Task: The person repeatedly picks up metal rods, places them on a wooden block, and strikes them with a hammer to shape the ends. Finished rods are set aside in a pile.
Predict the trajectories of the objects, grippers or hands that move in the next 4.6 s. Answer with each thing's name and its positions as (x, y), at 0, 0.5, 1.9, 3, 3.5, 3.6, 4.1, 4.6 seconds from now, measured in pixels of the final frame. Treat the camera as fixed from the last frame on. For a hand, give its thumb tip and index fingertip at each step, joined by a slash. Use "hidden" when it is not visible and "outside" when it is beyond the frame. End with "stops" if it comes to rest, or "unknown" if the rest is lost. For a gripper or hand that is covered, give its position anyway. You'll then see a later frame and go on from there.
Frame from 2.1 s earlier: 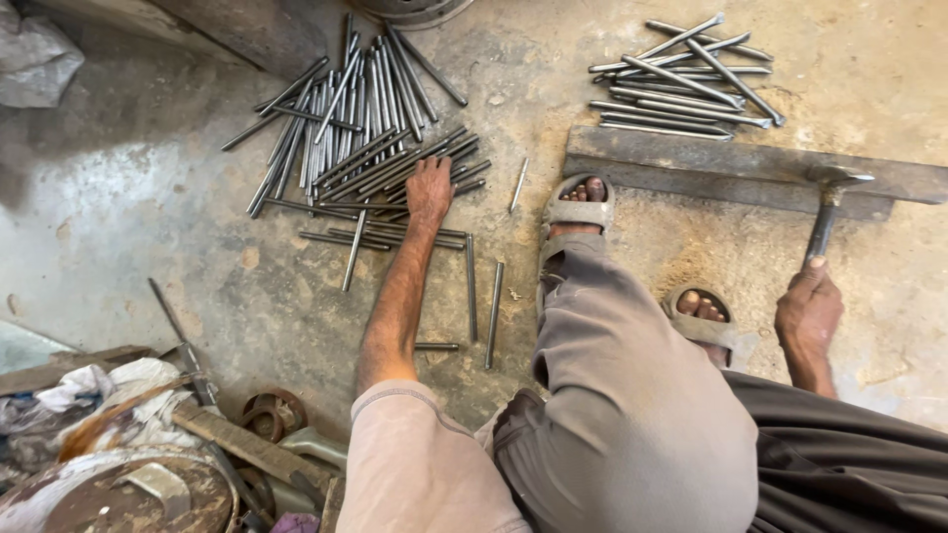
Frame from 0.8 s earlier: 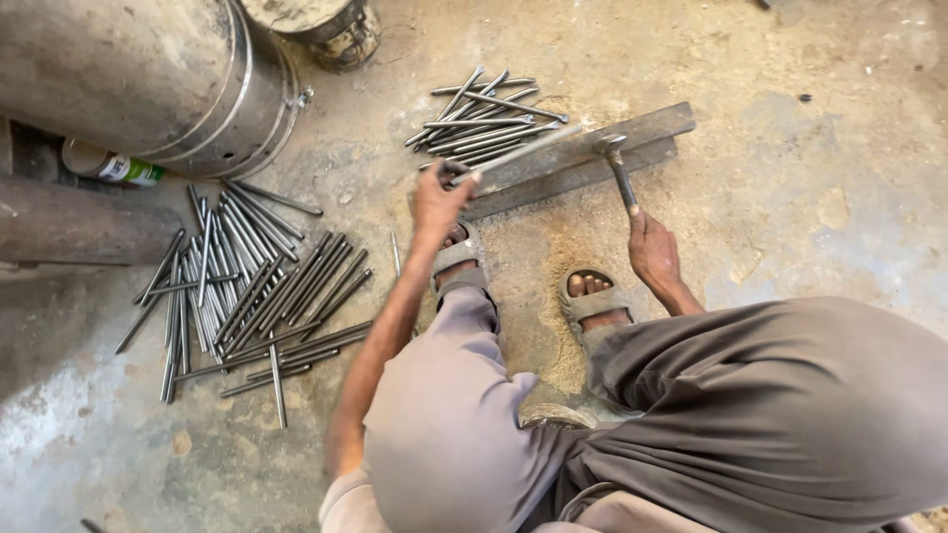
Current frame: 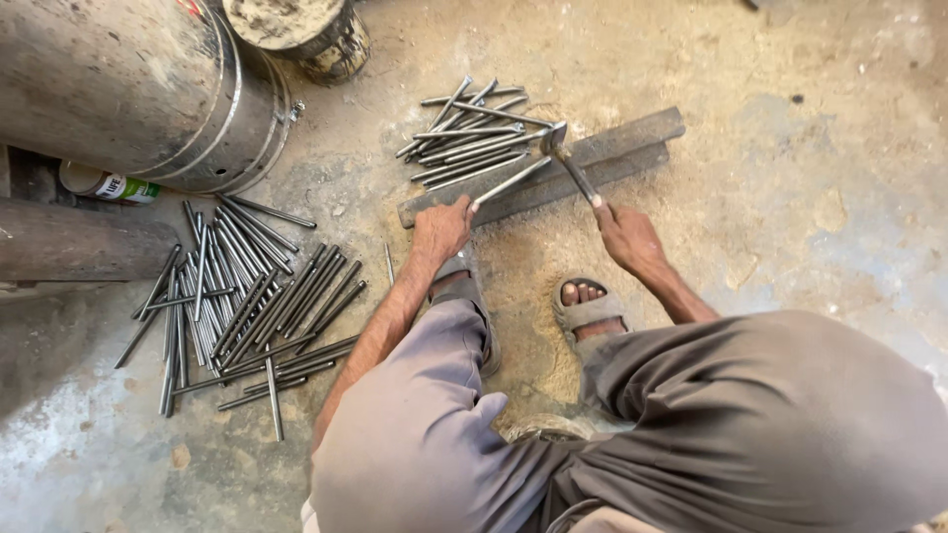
hammer: (578, 176) (587, 181) (739, 134) (583, 196) (594, 200) (596, 198) (581, 195) (585, 163)
steel rod: (504, 185) (505, 189) (510, 194) (504, 197) (487, 240) (491, 226) (503, 195) (510, 191)
left hand: (474, 205)/(462, 209) (475, 210)/(464, 212) (484, 213)/(468, 215) (482, 214)/(468, 216) (476, 242)/(469, 238) (476, 233)/(469, 232) (485, 211)/(471, 212) (488, 206)/(479, 203)
right hand: (598, 198)/(604, 228) (599, 193)/(608, 215) (711, 183)/(672, 198) (597, 216)/(603, 241) (608, 224)/(612, 249) (611, 225)/(614, 251) (602, 214)/(607, 246) (616, 195)/(618, 227)

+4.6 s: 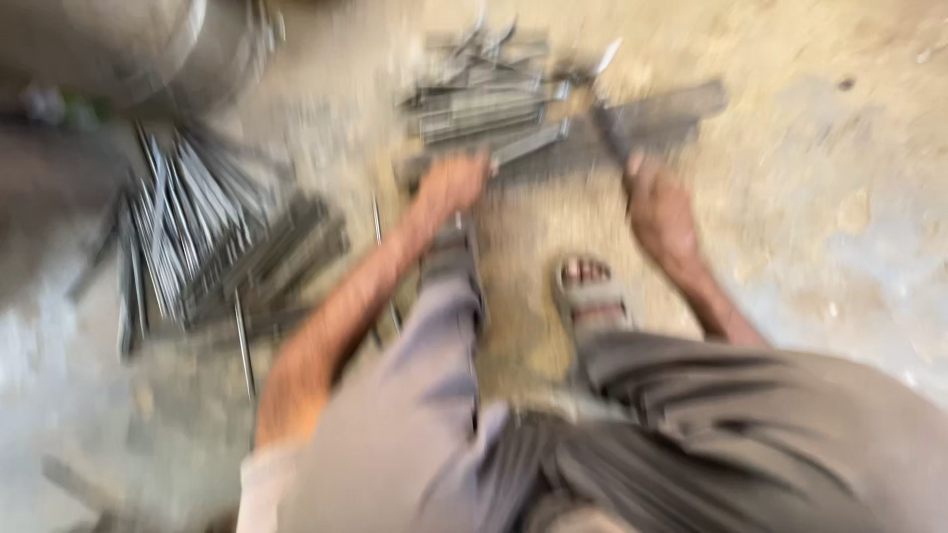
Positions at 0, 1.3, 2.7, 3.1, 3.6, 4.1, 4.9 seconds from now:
hammer: (609, 130) (622, 170) (651, 172) (649, 166) (635, 168) (629, 168) (594, 169)
steel rod: (515, 150) (500, 210) hidden hidden hidden hidden hidden
steel rod: (315, 270) (315, 270) (310, 279) (371, 198) (478, 172) (492, 149) (508, 156)
left hand: (490, 164)/(480, 160) (487, 215)/(476, 217) (329, 277)/(314, 254) (400, 194)/(385, 185) (462, 168)/(466, 166) (457, 153)/(467, 145) (476, 171)/(468, 171)
right hand: (639, 172)/(633, 206) (631, 203)/(629, 229) (654, 197)/(651, 239) (657, 199)/(649, 232) (644, 200)/(640, 228) (639, 199)/(638, 233) (612, 202)/(611, 234)

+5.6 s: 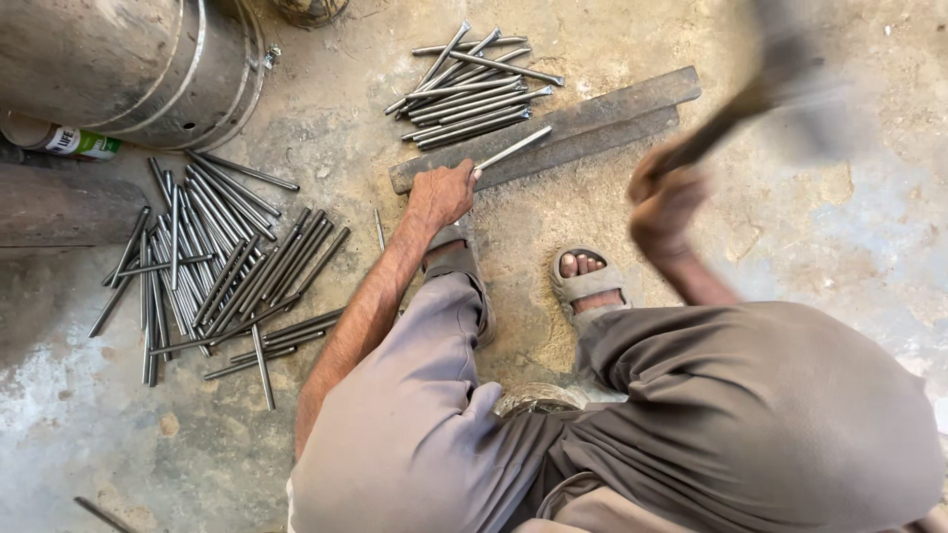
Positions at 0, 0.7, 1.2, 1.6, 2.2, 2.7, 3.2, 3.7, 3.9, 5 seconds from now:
hammer: (718, 126) (628, 108) (606, 131) (602, 159) (749, 75) (672, 112) (581, 167) (575, 159) (582, 158) (584, 164)
steel rod: (504, 154) (507, 156) (506, 158) (507, 153) (508, 153) (506, 156) (500, 160) (498, 157) (488, 184) (453, 114)
left hand: (477, 173)/(465, 176) (479, 183)/(473, 173) (478, 182)/(469, 176) (484, 173)/(466, 172) (483, 174)/(461, 178) (480, 180)/(463, 180) (480, 181)/(461, 180) (478, 179)/(460, 178) (473, 199)/(463, 186) (454, 121)/(421, 92)
right hand: (677, 162)/(644, 171) (640, 167)/(635, 180) (622, 174)/(623, 202) (616, 193)/(615, 224) (699, 143)/(663, 159) (643, 175)/(633, 189) (605, 183)/(608, 198) (590, 188)/(600, 210) (594, 183)/(598, 200) (598, 194)/(603, 216)

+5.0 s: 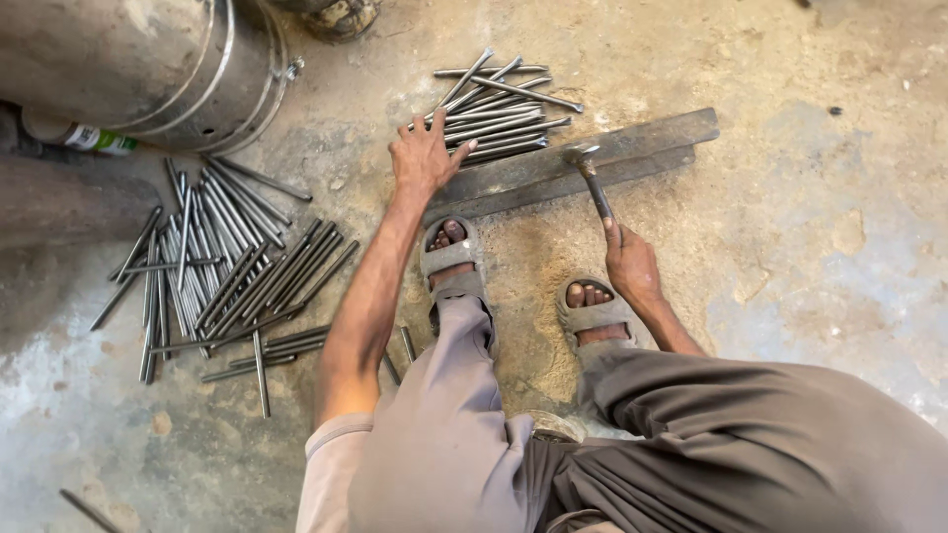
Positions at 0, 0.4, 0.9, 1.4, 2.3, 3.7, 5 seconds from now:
hammer: (597, 192) (611, 193) (620, 188) (610, 187) (653, 241) (755, 139) (662, 136)
steel rod: (327, 275) (327, 275) (334, 273) (340, 287) (385, 235) (524, 176) (522, 177)
left hand: (471, 141)/(440, 111) (336, 258)/(313, 249) (315, 280)/(309, 269) (331, 300)/(312, 284) (359, 258)/(362, 258) (492, 188)/(484, 191) (495, 190)/(487, 188)
right hand: (609, 223)/(612, 244) (621, 223)/(624, 256) (630, 214)/(634, 249) (624, 214)/(620, 250) (660, 266)/(652, 294) (700, 194)/(672, 204) (658, 192)/(646, 216)

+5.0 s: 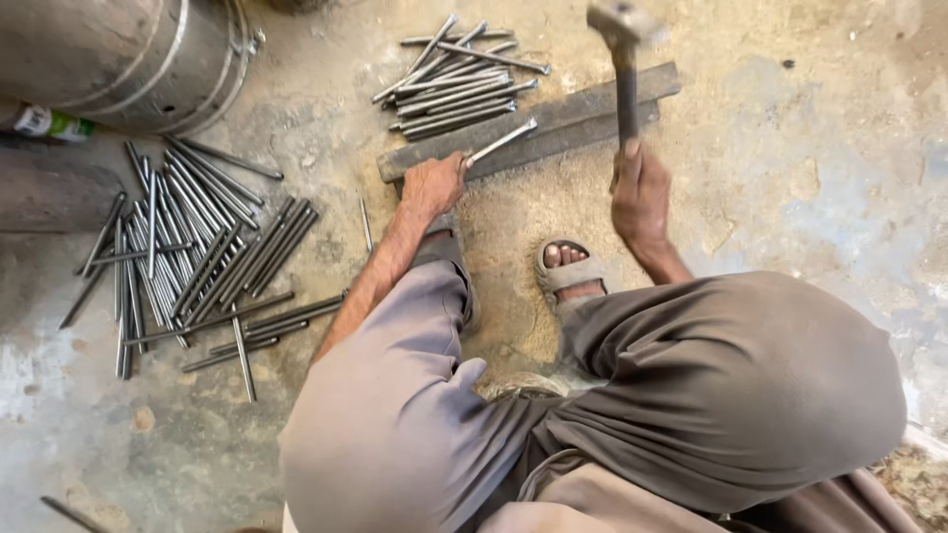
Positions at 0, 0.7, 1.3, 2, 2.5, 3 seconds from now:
hammer: (627, 96) (661, 86) (572, 135) (587, 134) (591, 160) (586, 164)
steel rod: (493, 147) (492, 149) (487, 155) (487, 157) (472, 216) (474, 225)
left hand: (468, 162)/(460, 162) (463, 173)/(445, 174) (462, 165)/(448, 164) (459, 178)/(443, 177) (467, 217)/(461, 212) (473, 225)/(468, 217)
right hand: (626, 153)/(616, 179) (651, 154)/(631, 177) (586, 161)/(593, 194) (600, 173)/(598, 200) (599, 187)/(601, 208) (592, 194)/(593, 216)

